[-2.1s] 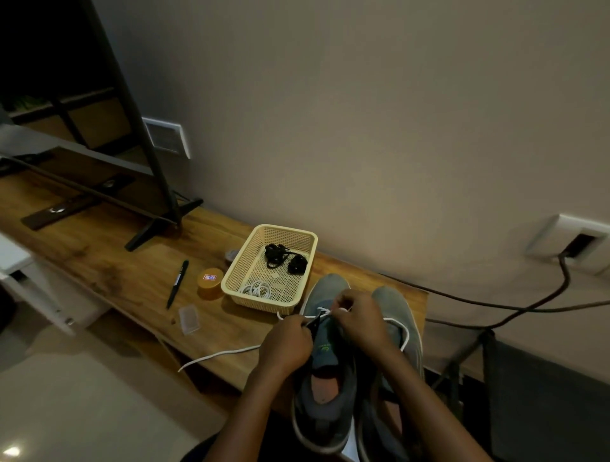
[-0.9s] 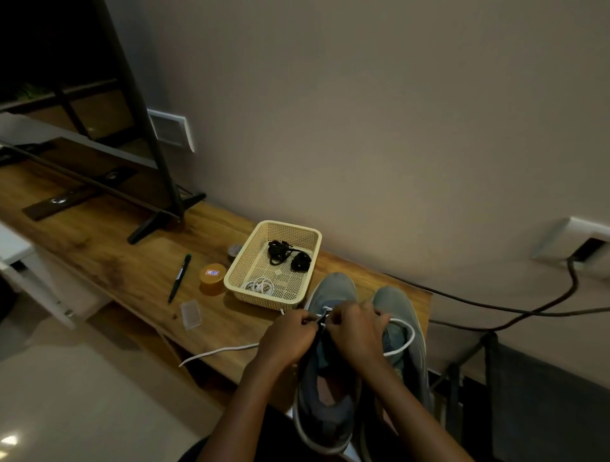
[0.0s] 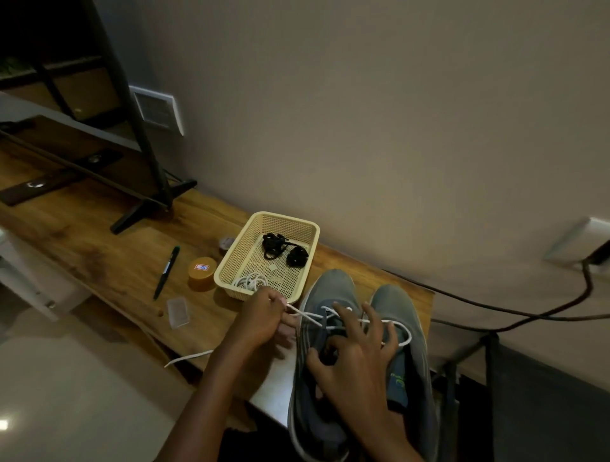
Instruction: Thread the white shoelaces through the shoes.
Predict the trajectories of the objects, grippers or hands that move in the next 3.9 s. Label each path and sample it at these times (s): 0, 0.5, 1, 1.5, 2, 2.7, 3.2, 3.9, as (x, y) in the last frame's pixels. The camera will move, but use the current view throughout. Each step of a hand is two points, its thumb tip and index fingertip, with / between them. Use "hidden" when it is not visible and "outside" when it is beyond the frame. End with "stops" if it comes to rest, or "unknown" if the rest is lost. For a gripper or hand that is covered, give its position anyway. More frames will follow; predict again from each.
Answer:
left hand: (282, 298)/(287, 302) (313, 311)/(310, 315) (323, 318)/(320, 313) (310, 316)/(311, 309) (295, 325)/(290, 323) (320, 318)/(312, 320) (323, 314)/(326, 310) (318, 324)/(315, 328)
right hand: (313, 350)/(322, 365) (320, 334)/(328, 354) (318, 328)/(327, 348) stops

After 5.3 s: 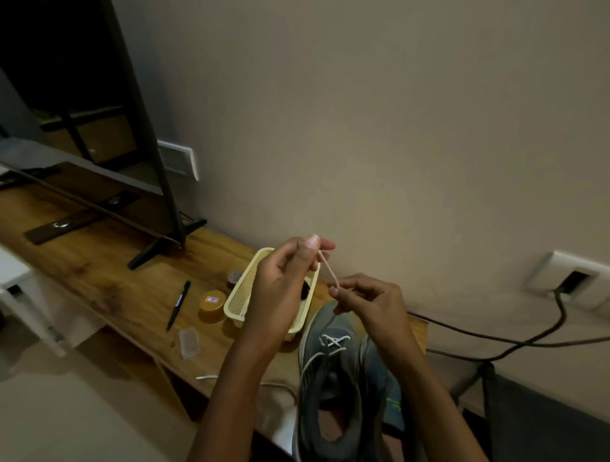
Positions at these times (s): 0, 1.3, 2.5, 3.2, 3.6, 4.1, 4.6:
white shoelace: (332, 342) (329, 338) (337, 346) (340, 345) (343, 345) (345, 346) (340, 348)
left hand: (320, 232)/(337, 254) (297, 261)/(309, 234) (325, 328)/(329, 327) (342, 346)/(341, 349) (345, 345)/(344, 346) (341, 347)/(345, 334) (347, 352)/(351, 344)
right hand: (330, 291)/(326, 285) (333, 319)/(329, 321) (333, 360)/(344, 366) (365, 360)/(364, 368) (363, 360)/(360, 365) (358, 357)/(349, 362) (354, 357)/(347, 361)

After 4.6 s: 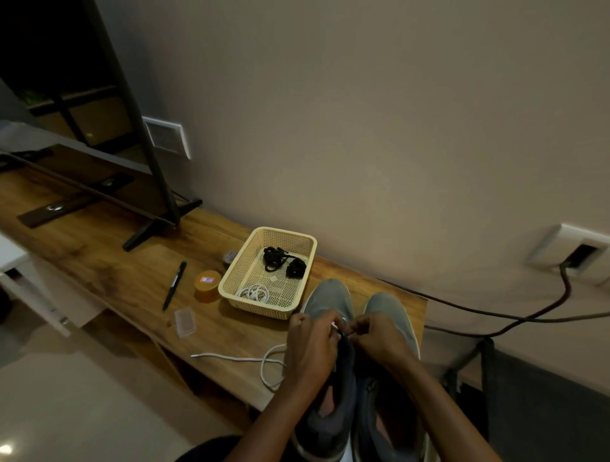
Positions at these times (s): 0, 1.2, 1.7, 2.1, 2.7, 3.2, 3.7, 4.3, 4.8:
white shoelace: (335, 326) (331, 323) (332, 323) (328, 321) (330, 322) (331, 321) (331, 321) (336, 322) (353, 330)
grey sneaker with white lace: (327, 367) (328, 369) (328, 369) (327, 368) (327, 368) (328, 367) (329, 367) (331, 369) (348, 379)
left hand: (342, 329)/(347, 321) (343, 333)/(335, 340) (348, 340)/(337, 354) (340, 332)/(334, 336) (335, 333)/(331, 340) (336, 333)/(333, 337) (340, 332)/(337, 337) (337, 331)/(334, 329) (333, 266)/(350, 256)
right hand: (349, 334)/(342, 338) (372, 310)/(371, 311) (361, 312)/(358, 313) (343, 324)/(343, 323) (343, 321)/(345, 321) (343, 323)/(344, 326) (349, 324)/(350, 330) (355, 343)/(361, 352) (408, 266)/(401, 262)

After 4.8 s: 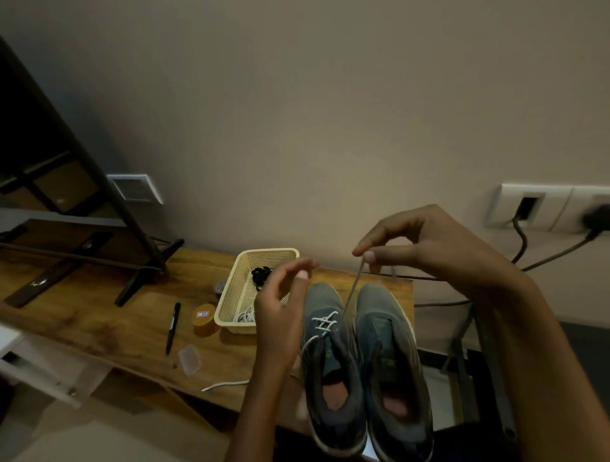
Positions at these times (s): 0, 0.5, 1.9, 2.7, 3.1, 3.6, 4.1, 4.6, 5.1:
white shoelace: (327, 323) (342, 307) (310, 337) (321, 326) stops
left hand: (304, 272)/(316, 259) (337, 270)/(350, 275) (305, 343)/(310, 338) (311, 341)/(312, 339) (315, 337)/(317, 341) (287, 327)/(291, 334) (293, 327)/(295, 329) (308, 330)/(308, 332) (315, 331)/(316, 324)
right hand: (360, 256)/(354, 255) (337, 232)/(334, 224) (319, 333)/(316, 337) (326, 331)/(335, 338) (312, 354)/(325, 360) stops

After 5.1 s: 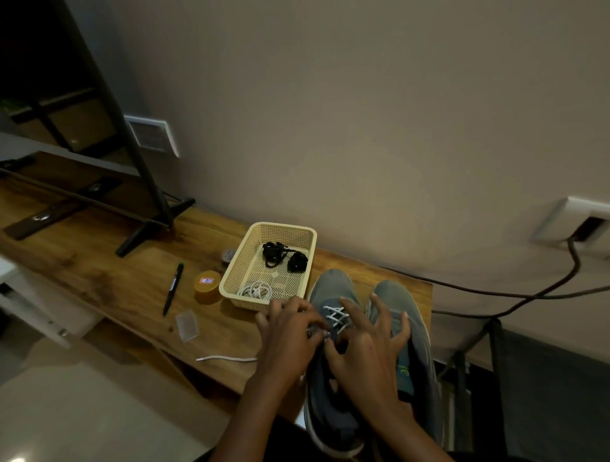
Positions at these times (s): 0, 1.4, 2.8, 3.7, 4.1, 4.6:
left hand: (329, 322)/(330, 315) (330, 321)/(329, 315) (283, 242)/(291, 239) (333, 307)/(335, 300) (344, 325)/(341, 319) (341, 348)/(339, 340)
right hand: (323, 345)/(333, 354) (324, 343)/(335, 350) (345, 335)/(338, 325) (359, 334)/(361, 337) (360, 333)/(362, 335) (349, 333)/(352, 334)

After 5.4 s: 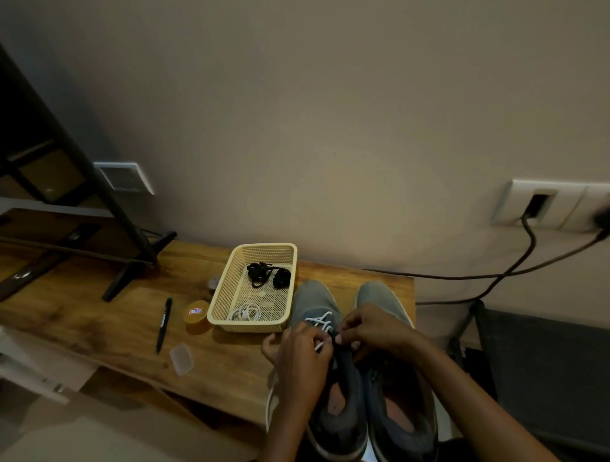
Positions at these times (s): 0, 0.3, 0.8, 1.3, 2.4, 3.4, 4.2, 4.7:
left hand: (327, 335)/(329, 340) (329, 337)/(331, 340) (322, 328)/(326, 330) (322, 328)/(327, 332) (321, 331)/(320, 327) (329, 341)/(308, 314) (328, 342)/(309, 311) (327, 330)/(314, 313)
right hand: (335, 339)/(338, 342) (347, 336)/(337, 339) (337, 328)/(335, 332) (338, 332)/(337, 336) (359, 298)/(359, 292) (343, 316)/(338, 314) (355, 322)/(347, 314) (341, 320)/(343, 319)

